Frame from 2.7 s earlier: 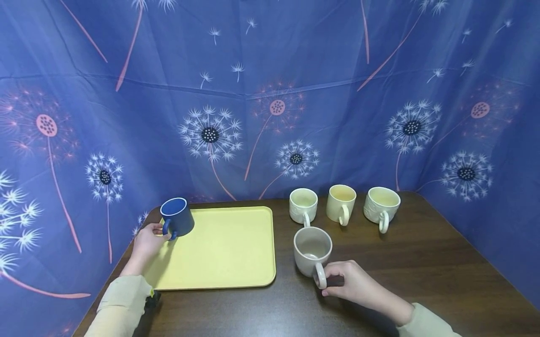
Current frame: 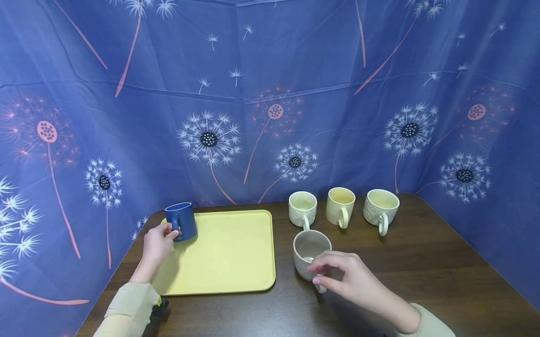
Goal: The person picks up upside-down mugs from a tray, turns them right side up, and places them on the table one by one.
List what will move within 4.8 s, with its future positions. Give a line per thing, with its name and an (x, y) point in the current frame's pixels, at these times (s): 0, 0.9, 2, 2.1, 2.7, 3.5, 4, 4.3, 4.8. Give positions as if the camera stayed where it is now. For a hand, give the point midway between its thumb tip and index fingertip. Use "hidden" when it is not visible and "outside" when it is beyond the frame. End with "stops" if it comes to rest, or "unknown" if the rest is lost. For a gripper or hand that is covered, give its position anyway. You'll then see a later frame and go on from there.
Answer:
dark blue mug: (181, 222) (198, 221) (225, 226) (228, 227) (261, 235) (278, 260) (279, 274) (280, 282) (282, 286)
left hand: (177, 233) (193, 228) (219, 232) (223, 233) (253, 246) (274, 265) (276, 275) (277, 279) (281, 277)
right hand: (317, 279) (304, 264) (293, 247) (292, 247) (288, 247) (282, 251) (281, 260) (284, 265) (289, 267)

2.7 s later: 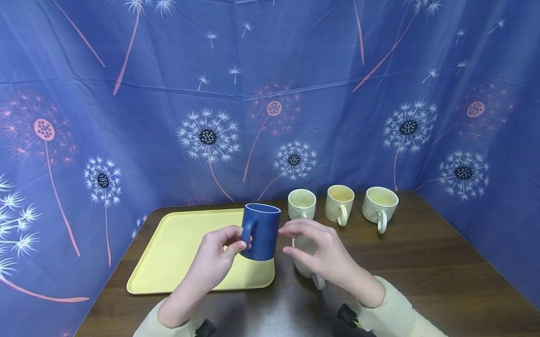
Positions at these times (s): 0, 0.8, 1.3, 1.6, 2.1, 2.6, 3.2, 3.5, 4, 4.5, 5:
dark blue mug: (260, 232) (277, 256) (278, 271) (279, 278) (281, 283) (284, 281) (284, 280) (284, 279) (280, 282) (277, 285) (277, 289)
left hand: (252, 244) (273, 262) (275, 272) (276, 276) (280, 274) (279, 270) (281, 265) (281, 264) (282, 264) (285, 265) (288, 268)
right hand: (287, 243) (282, 248) (280, 257) (283, 262) (288, 264) (294, 262) (299, 262) (300, 264) (302, 270) (302, 277) (298, 280)

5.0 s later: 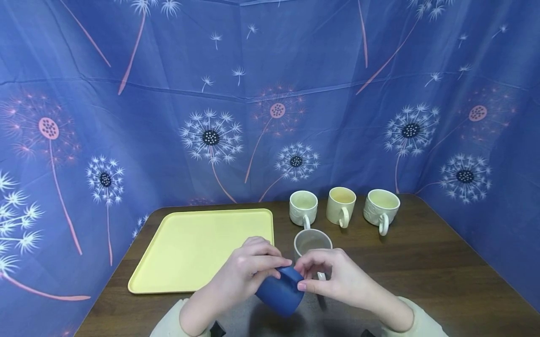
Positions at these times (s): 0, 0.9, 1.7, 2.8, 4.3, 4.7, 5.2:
dark blue mug: (281, 290) (283, 296) (294, 264) (340, 217) (357, 235) (356, 237) (355, 241)
left hand: (292, 270) (300, 275) (301, 257) (269, 255) (246, 273) stops
right hand: (302, 282) (303, 293) (316, 273) (366, 236) (371, 257) (371, 259) (371, 264)

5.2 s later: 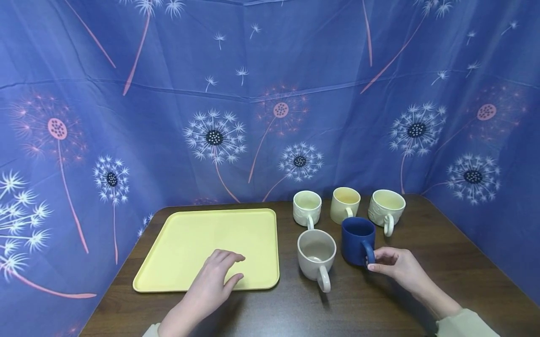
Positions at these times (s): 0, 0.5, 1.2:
right hand: (375, 265) (379, 277) (393, 264)

